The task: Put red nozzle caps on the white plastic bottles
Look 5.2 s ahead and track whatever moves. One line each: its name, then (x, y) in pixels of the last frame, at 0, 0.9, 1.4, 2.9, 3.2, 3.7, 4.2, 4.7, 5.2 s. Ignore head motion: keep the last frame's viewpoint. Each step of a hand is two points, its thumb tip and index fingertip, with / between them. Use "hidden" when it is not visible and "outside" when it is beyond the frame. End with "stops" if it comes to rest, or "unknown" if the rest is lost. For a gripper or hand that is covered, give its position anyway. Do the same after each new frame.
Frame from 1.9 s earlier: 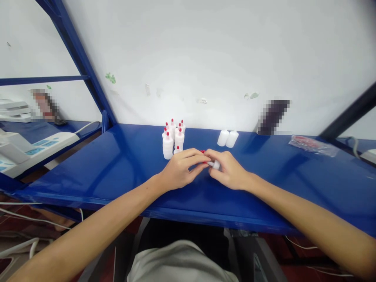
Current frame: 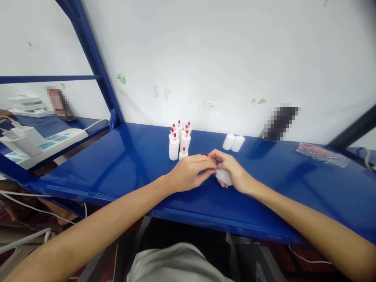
white nozzle lid: (220, 173) (218, 169) (222, 170) (186, 144) (184, 143) (182, 142) (186, 138) stops
small red nozzle cap: hidden hidden (222, 161) (187, 133) stops
white nozzle lid: (226, 178) hidden hidden (218, 172) (217, 173) (232, 156) hidden hidden hidden
left hand: (214, 171)/(218, 171) (219, 175)/(222, 163) (219, 176)/(226, 167) (188, 139)/(187, 139) (188, 143)/(186, 144) (186, 139)/(187, 139) (181, 124)/(184, 128) (163, 106)/(166, 111) (167, 132)/(164, 136)
right hand: (217, 165)/(211, 165) (213, 152)/(210, 165) (218, 153)/(217, 169) (208, 160)/(208, 174) (207, 162)/(208, 175) (226, 148)/(224, 157) (225, 147)/(223, 156) (219, 155)/(219, 163) (196, 160)/(196, 162)

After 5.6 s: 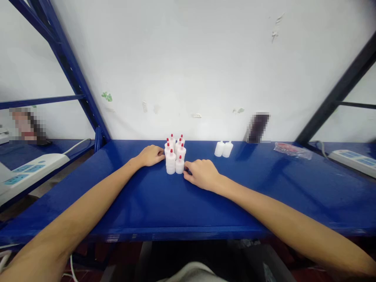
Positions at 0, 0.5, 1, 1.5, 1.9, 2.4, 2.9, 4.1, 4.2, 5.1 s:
white plastic bottle-shaped stack of lids: (227, 150) (227, 150) (227, 150) (227, 150) (227, 150) (232, 150) (236, 155) (234, 160) stops
white nozzle lid: hidden hidden (234, 137) (230, 140) (228, 142) (234, 143) hidden hidden hidden hidden
left hand: (165, 156)/(158, 159) (164, 159)/(157, 160) (151, 136)/(149, 142) (134, 141)/(134, 143) (132, 142)/(134, 143) (129, 146)/(131, 145) (111, 94)/(127, 107) (216, 175)/(218, 169) stops
right hand: (186, 172)/(189, 172) (197, 158)/(197, 158) (236, 134)/(237, 130) (229, 137)/(228, 135) (227, 139)/(226, 136) (234, 139)/(232, 140) (235, 140)/(239, 142) (225, 149)/(230, 155) (225, 149)/(230, 155) (228, 145)/(229, 151)

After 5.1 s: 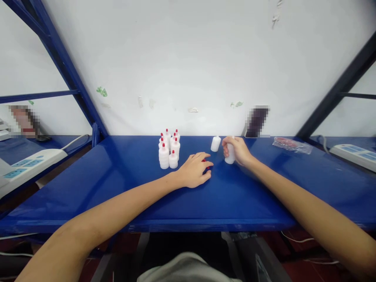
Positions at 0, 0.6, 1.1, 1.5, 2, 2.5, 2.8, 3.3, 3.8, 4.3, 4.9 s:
white plastic bottle-shaped stack of lids: (230, 154) (224, 156) (224, 157) (224, 157) (221, 153) (219, 159) stops
white nozzle lid: hidden (225, 145) (223, 148) (222, 146) (219, 149) (216, 159) (216, 160) (218, 160) (216, 160) (214, 160) (174, 142)
small red nozzle cap: hidden hidden (210, 167) (211, 166) (212, 165) (211, 160) (211, 160) (210, 159) (209, 158) (208, 157) (176, 137)
left hand: (211, 172)/(214, 167) (203, 166)/(210, 165) (206, 166)/(210, 168) (212, 171)/(213, 173) (212, 166)/(214, 166) (211, 161)/(213, 160) (211, 164)/(214, 162) (210, 167)/(216, 164) (212, 167)/(218, 161) (210, 159)/(207, 158) (180, 139)/(175, 142)
right hand: (223, 140)/(224, 145) (216, 148)/(213, 155) (212, 150)/(213, 157) (214, 145)/(215, 153) (211, 153)/(213, 156) (211, 164)/(214, 165) (210, 166)/(212, 167) (207, 162)/(213, 167) (209, 159)/(215, 167) (215, 148)/(217, 162) (212, 150)/(220, 161)

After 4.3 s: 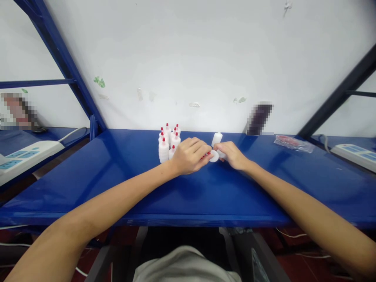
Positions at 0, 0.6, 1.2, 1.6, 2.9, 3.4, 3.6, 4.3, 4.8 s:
white nozzle lid: (214, 156) (174, 137) (173, 141) stops
small red nozzle cap: (209, 154) (175, 131) stops
white nozzle lid: hidden hidden hidden hidden hidden (221, 150) (221, 150) (215, 156) hidden
left hand: (211, 155)/(208, 154) (181, 133)/(175, 137) (177, 140)/(170, 141) (203, 156)/(197, 155) (201, 169)/(193, 172) (207, 171)/(205, 170) (206, 171)/(213, 171) (211, 157)/(212, 150) (210, 162)/(206, 164)
right hand: (216, 144)/(217, 158) (212, 146)/(221, 158) (212, 148)/(221, 158) (212, 148)/(221, 158) (210, 151)/(220, 159) (215, 143)/(217, 155) (215, 141)/(216, 154) (211, 145)/(216, 164) (206, 160)/(213, 170)

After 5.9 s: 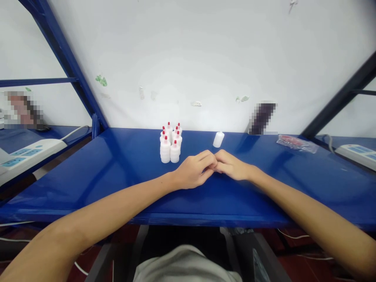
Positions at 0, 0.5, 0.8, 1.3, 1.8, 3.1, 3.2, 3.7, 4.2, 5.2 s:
white plastic bottle-shaped stack of lids: hidden (220, 162) (219, 162) (220, 161) hidden (222, 156) (221, 155) (221, 155) (220, 156) hidden
white nozzle lid: hidden (210, 158) (170, 124) (167, 132) (167, 134) (165, 143) stops
small red nozzle cap: hidden (203, 155) hidden hidden hidden (165, 137) stops
left hand: (213, 168)/(210, 172) (205, 156)/(209, 158) (170, 110)/(168, 108) (170, 122)/(165, 119) (174, 131)/(175, 130) (204, 182)/(203, 185) (201, 177)/(202, 181) (202, 169)/(203, 156) (203, 170)/(203, 158) (204, 165)/(211, 163)
right hand: (210, 167)/(220, 172) (214, 151)/(220, 169) (210, 152)/(217, 165) (209, 151)/(216, 163) (208, 153)/(213, 164) (214, 146)/(213, 155) (213, 145)/(213, 152) (212, 141)/(212, 154) (211, 144)/(215, 157) (208, 151)/(216, 163)

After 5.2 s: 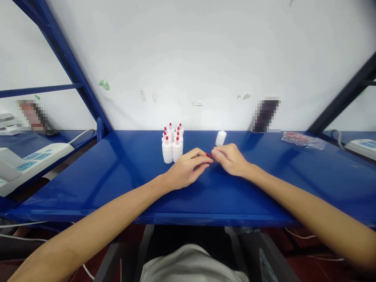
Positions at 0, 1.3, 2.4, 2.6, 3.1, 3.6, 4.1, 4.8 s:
white plastic bottle-shaped stack of lids: hidden (217, 161) hidden hidden (218, 172) (218, 167) (217, 162) (215, 159)
white nozzle lid: hidden (214, 159) hidden hidden (216, 172) (209, 175) (202, 180) hidden
small red nozzle cap: (210, 163) hidden hidden hidden hidden hidden (196, 176) hidden
left hand: (206, 165)/(214, 163) (204, 169)/(210, 169) (208, 172)/(214, 172) (209, 173)/(213, 173) (210, 177)/(209, 176) (212, 178)/(206, 177) (202, 174)/(193, 180) (201, 170)/(207, 166)
right hand: (210, 151)/(219, 163) (210, 153)/(217, 165) (207, 167)/(208, 172) (205, 171)/(208, 174) (209, 176)/(210, 178) (212, 179)/(217, 177) (206, 161)/(213, 167) (211, 162)/(208, 162)

